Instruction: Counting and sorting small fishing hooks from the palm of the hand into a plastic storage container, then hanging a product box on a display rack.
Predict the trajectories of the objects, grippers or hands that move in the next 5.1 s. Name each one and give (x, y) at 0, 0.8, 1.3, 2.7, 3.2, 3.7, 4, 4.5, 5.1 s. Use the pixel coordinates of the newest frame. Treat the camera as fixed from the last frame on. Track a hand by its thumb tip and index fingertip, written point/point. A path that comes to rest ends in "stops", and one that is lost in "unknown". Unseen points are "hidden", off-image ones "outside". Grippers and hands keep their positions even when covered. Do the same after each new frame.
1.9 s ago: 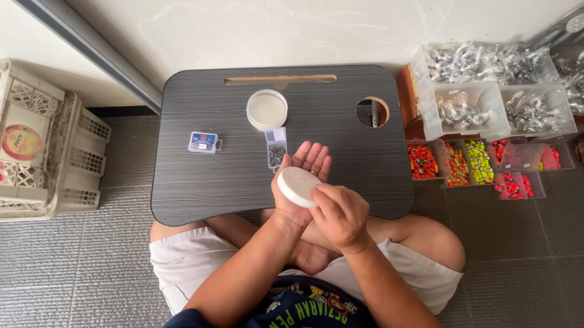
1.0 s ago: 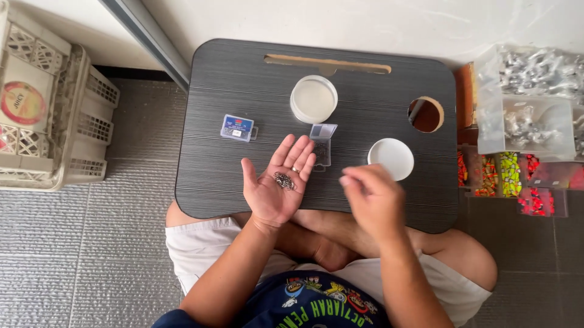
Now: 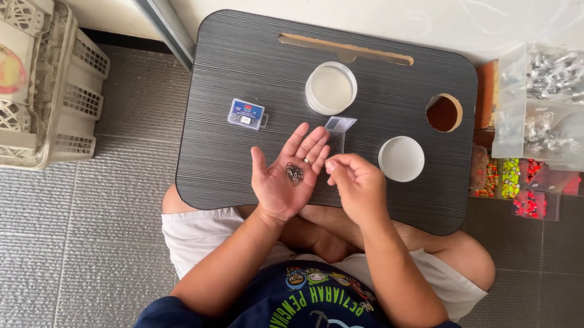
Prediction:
right hand: (333, 163)/(328, 161) (301, 175)/(303, 167) (312, 170)/(308, 170) (286, 166)/(290, 165) (315, 162)/(310, 156) (353, 147)/(350, 142) (344, 146)/(347, 135) (287, 168)/(291, 162) (304, 168)/(297, 167)

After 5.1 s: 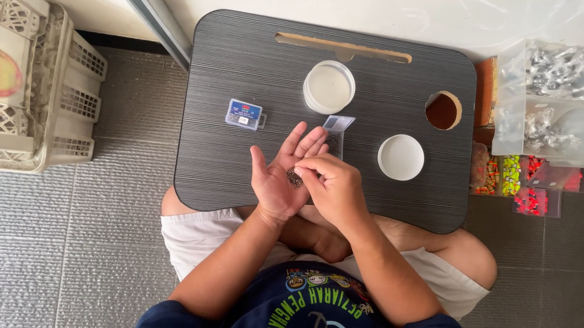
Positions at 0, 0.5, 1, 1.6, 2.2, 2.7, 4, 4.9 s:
right hand: (302, 168)/(296, 167) (343, 149)/(339, 143) (345, 144)/(344, 136) (301, 168)/(294, 162) (305, 173)/(301, 171) (306, 178)/(304, 176) (345, 146)/(343, 144) (293, 173)/(293, 167)

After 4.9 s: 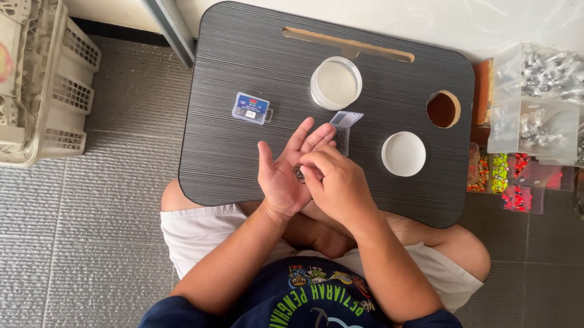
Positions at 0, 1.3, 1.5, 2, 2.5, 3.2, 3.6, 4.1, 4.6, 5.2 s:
left hand: (254, 145)/(310, 119) (248, 153)/(306, 126) (247, 154)/(304, 125) (240, 150)/(305, 124) (243, 146)/(304, 126) (244, 147)/(308, 125) unknown
right hand: (302, 168)/(302, 163) (347, 159)/(349, 152) (353, 150)/(357, 142) (305, 165)/(298, 159) (282, 172)/(284, 170) (344, 151)/(339, 146) (358, 144)/(356, 139) (306, 182)/(302, 176) (299, 176)/(295, 174) (307, 170)/(304, 168)

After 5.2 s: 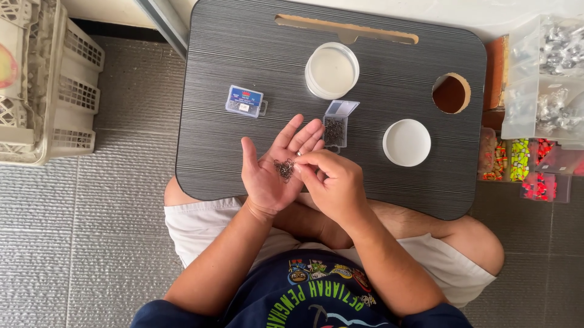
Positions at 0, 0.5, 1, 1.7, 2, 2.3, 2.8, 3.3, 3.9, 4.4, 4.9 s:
right hand: (300, 163)/(296, 161) (297, 163)/(296, 158) (305, 160)/(306, 151) (325, 150)/(331, 142) (351, 135)/(359, 130) (340, 135)/(342, 127) (299, 165)/(298, 162) (295, 166)/(294, 166) (355, 134)/(350, 133) (301, 157)/(293, 153) (299, 154)/(296, 159)

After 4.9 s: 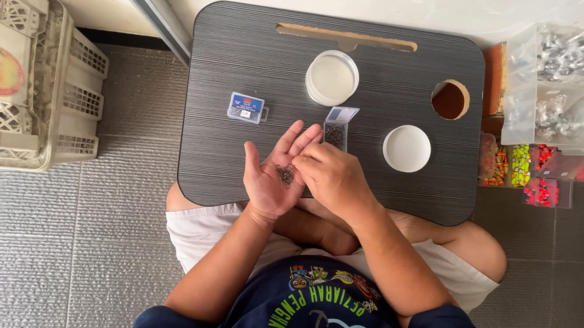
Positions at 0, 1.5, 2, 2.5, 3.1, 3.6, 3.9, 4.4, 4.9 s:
right hand: (300, 160)/(297, 165) (314, 159)/(308, 151) (295, 166)/(294, 164) (289, 171)/(288, 162) (309, 160)/(305, 156) (349, 137)/(345, 132) (299, 171)/(293, 160) (298, 169)/(297, 167) (303, 165)/(302, 162)

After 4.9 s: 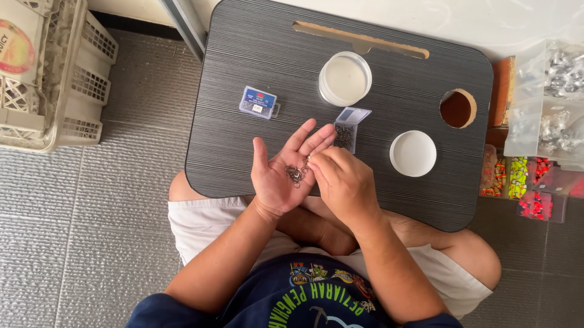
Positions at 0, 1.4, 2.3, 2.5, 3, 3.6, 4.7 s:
right hand: (313, 162)/(312, 159) (311, 159)/(310, 159) (368, 144)/(364, 140) (366, 142)/(362, 137) (317, 158)/(313, 153) (311, 164)/(308, 165) (330, 160)/(327, 153)

